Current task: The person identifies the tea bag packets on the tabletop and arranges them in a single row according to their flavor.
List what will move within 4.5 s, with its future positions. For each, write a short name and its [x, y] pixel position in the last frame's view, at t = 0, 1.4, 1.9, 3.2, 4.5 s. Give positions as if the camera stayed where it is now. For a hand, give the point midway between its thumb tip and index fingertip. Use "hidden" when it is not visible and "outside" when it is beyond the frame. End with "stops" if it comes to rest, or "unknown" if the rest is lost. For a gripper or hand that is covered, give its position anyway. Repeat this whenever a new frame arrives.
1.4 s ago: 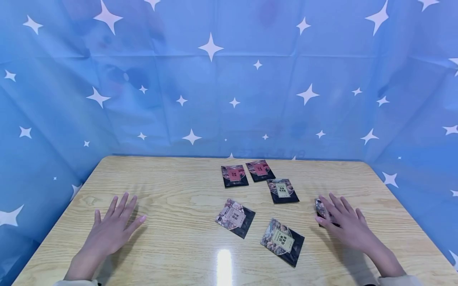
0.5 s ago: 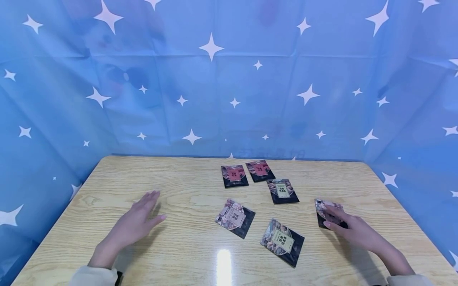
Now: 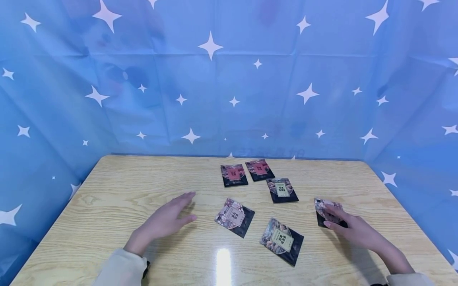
pale pink and black tea packet: [235, 218] [235, 218] [212, 223] [208, 218] [203, 217]
left hand: [201, 204] [245, 217] [224, 213] [213, 203] [215, 213]

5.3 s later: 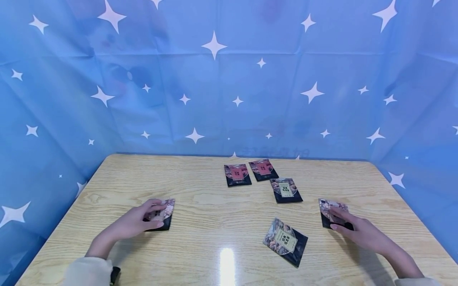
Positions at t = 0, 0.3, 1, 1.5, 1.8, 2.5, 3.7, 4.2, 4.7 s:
pale pink and black tea packet: [159, 215] [145, 215] stops
pale pink and black tea packet: [336, 214] [336, 214] [336, 214] [336, 214] [336, 214] [334, 216] [283, 215] [261, 210] [244, 209]
left hand: [169, 210] [154, 211] stops
right hand: [336, 216] [336, 216] [336, 216] [338, 214] [340, 213] [340, 213] [289, 213] [266, 210] [249, 210]

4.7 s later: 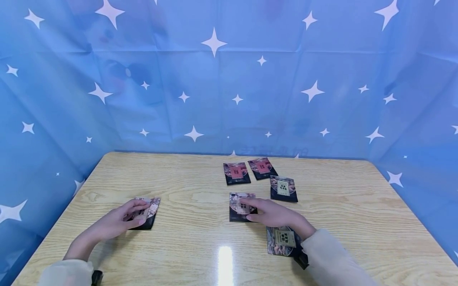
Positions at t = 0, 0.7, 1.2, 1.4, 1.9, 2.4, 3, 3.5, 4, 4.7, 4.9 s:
pale pink and black tea packet: [243, 207] [218, 210] [198, 214] [194, 215] [183, 215] [178, 215] stops
right hand: [248, 208] [222, 211] [203, 215] [198, 217] [186, 217] [180, 216] [178, 216] [188, 208] [223, 191] [281, 181] [288, 184]

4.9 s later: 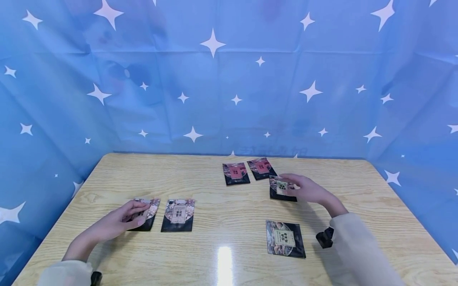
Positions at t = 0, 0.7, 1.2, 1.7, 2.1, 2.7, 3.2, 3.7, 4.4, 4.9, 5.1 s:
green and black tea packet: [283, 188] [283, 189] [282, 189] [279, 192] [278, 194] [264, 200] [250, 205] [231, 211] [217, 214] stops
right hand: [287, 183] [287, 188] [285, 191] [284, 192] [282, 193] [269, 200] [253, 205] [234, 211] [220, 216] unknown

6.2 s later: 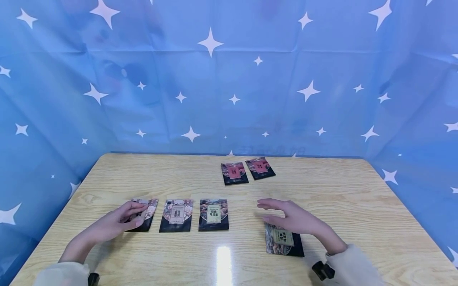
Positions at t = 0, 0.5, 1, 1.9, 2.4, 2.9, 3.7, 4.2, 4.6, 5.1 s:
green and black tea packet: [283, 238] [283, 238] [283, 239] [283, 239] [278, 236] [270, 227] [268, 223] [261, 219] [254, 216] [250, 215]
right hand: [266, 210] [287, 226] [293, 239] [295, 237] [293, 240] [280, 234] [279, 226] [269, 225] [261, 222] [257, 220]

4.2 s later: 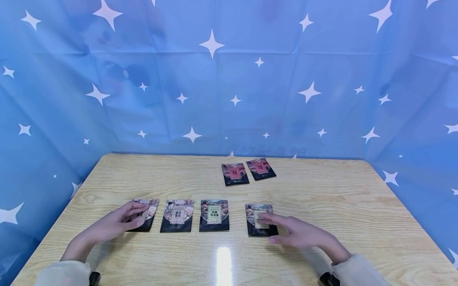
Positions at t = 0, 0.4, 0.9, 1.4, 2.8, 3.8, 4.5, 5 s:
green and black tea packet: [261, 220] [255, 217] [250, 216] hidden [250, 215] stops
right hand: [270, 225] [262, 223] [257, 221] unknown

